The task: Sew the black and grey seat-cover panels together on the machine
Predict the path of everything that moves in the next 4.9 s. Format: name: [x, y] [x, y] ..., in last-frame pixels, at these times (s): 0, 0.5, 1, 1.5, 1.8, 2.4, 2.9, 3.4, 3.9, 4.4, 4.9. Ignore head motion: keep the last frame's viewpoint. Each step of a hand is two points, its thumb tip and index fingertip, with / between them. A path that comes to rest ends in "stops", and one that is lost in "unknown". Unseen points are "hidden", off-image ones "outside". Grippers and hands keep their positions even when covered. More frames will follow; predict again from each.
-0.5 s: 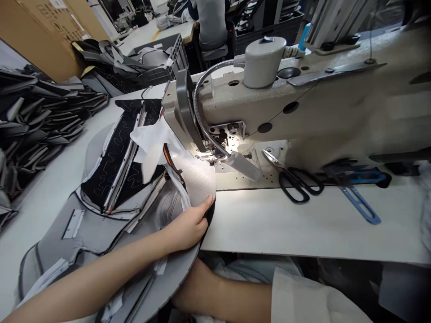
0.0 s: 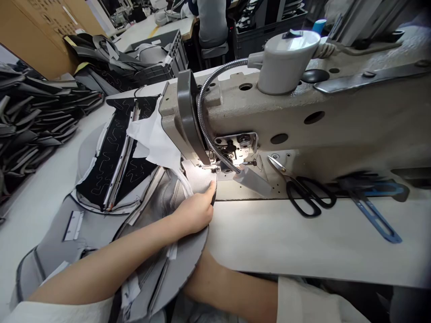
black and grey seat cover: [128, 206] [130, 207] [130, 208] [134, 204] [133, 208] [133, 207] [144, 199] [151, 193] [151, 190] [149, 187] [148, 192]
left hand: [207, 204]/[214, 181] [198, 226]/[209, 198] [208, 206]/[214, 186] [205, 239]/[212, 200] [182, 217]/[198, 194] [195, 219]/[207, 192] [202, 198]/[213, 182] [198, 200]/[209, 189] [191, 206]/[205, 184] [179, 201]/[194, 188] [195, 211]/[208, 188]

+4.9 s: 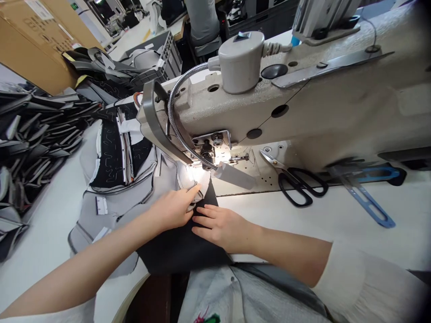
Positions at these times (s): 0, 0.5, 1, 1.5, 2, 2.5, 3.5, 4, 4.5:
black and grey seat cover: [145, 193] [143, 192] [146, 191] [146, 191] [144, 191] [145, 190] [141, 185] stops
left hand: [190, 208]/[202, 185] [199, 189]/[203, 183] [206, 187]/[205, 188] [203, 191]/[203, 186] [202, 185]/[208, 182] [196, 193]/[206, 186] [204, 186]/[209, 174] [204, 185]/[207, 181] [205, 187]/[207, 179]
right hand: [206, 233]/[194, 229] [203, 213]/[192, 206] [189, 245]/[178, 242] [189, 248]/[176, 240] [187, 240]/[178, 235] [196, 250]/[177, 244] [218, 199]/[205, 195] [214, 179]/[207, 173] [219, 187]/[211, 181]

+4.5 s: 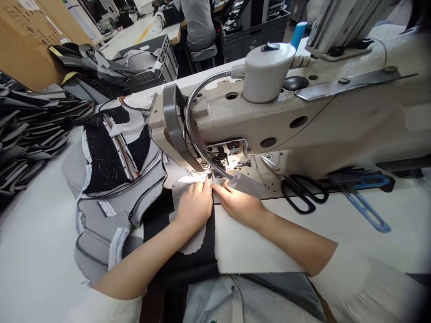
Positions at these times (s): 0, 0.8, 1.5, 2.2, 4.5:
black and grey seat cover: [141, 193] [144, 191] [148, 190] [149, 182] [146, 163]
left hand: [208, 195]/[209, 186] [208, 200]/[214, 189] [202, 206]/[211, 193] [207, 184]/[210, 187] [200, 204]/[202, 204]
right hand: [223, 195]/[214, 188] [217, 244]/[204, 239] [216, 276]/[194, 265] [211, 214]/[200, 206] [203, 187]/[203, 188]

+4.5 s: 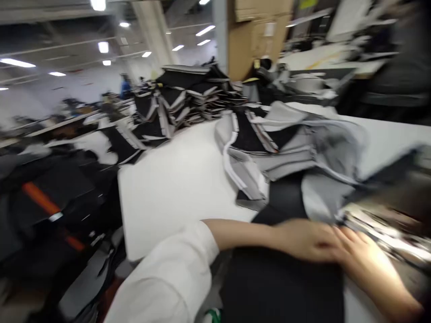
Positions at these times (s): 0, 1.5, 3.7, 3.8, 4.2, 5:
black and grey seat cover: [290, 175] [290, 190] [218, 190] [226, 194] [244, 200] [259, 194]
left hand: [339, 254]/[330, 253] [327, 229]/[329, 233] [182, 233]/[198, 234] [207, 249]/[223, 248] [308, 236]/[324, 222] [307, 214]/[319, 224]
right hand: [327, 238]/[324, 237] [333, 262]/[320, 234] unknown

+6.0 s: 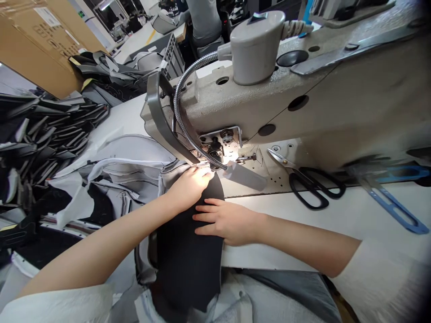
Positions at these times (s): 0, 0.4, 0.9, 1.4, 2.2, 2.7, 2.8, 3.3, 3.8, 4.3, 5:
black and grey seat cover: [121, 206] [123, 211] [120, 215] [105, 226] [100, 234] [111, 229] [114, 228] [120, 219] [124, 215] [128, 217] [125, 225]
left hand: [199, 181]/[209, 181] [202, 184]/[213, 182] [207, 182]/[214, 176] [156, 206]/[157, 182] [195, 242]/[213, 228] [188, 230]/[202, 215] [188, 229]/[206, 210] [198, 209]/[209, 197] [210, 184]/[212, 186] [215, 182]/[213, 182] [187, 205]/[204, 187]
right hand: [215, 235]/[195, 232] [188, 226]/[180, 221] [194, 223]/[183, 221] [192, 224]/[181, 218] [182, 205]/[193, 207] [201, 231]/[198, 229] [203, 253]/[201, 247] [203, 251]/[198, 237] [215, 219]/[212, 216] [219, 234]/[219, 223] [202, 231]/[195, 227]

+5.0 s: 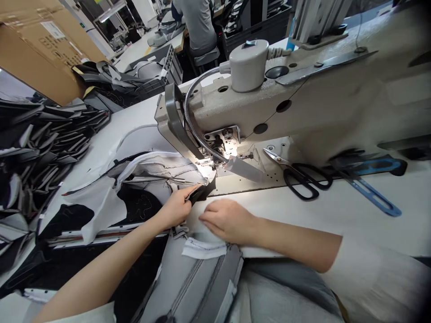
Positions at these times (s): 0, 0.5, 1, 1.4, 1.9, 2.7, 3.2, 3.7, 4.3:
black and grey seat cover: [135, 220] [139, 209] [146, 204] [146, 204] [145, 204] [142, 206] [147, 205] [141, 214] [94, 241]
left hand: [191, 202]/[206, 185] [201, 194]/[214, 189] [206, 189]/[215, 192] [206, 192]/[218, 189] [207, 193]/[219, 193] [207, 186]/[217, 178] [206, 188]/[216, 174] [204, 185]/[215, 177] [155, 205]/[160, 190]
right hand: [206, 224]/[199, 222] [209, 209]/[202, 197] [205, 213]/[201, 196] [203, 226]/[203, 212] [198, 218]/[196, 212] [199, 208]/[196, 204] [199, 209]/[197, 206] [210, 214]/[211, 212] [174, 202]/[174, 187]

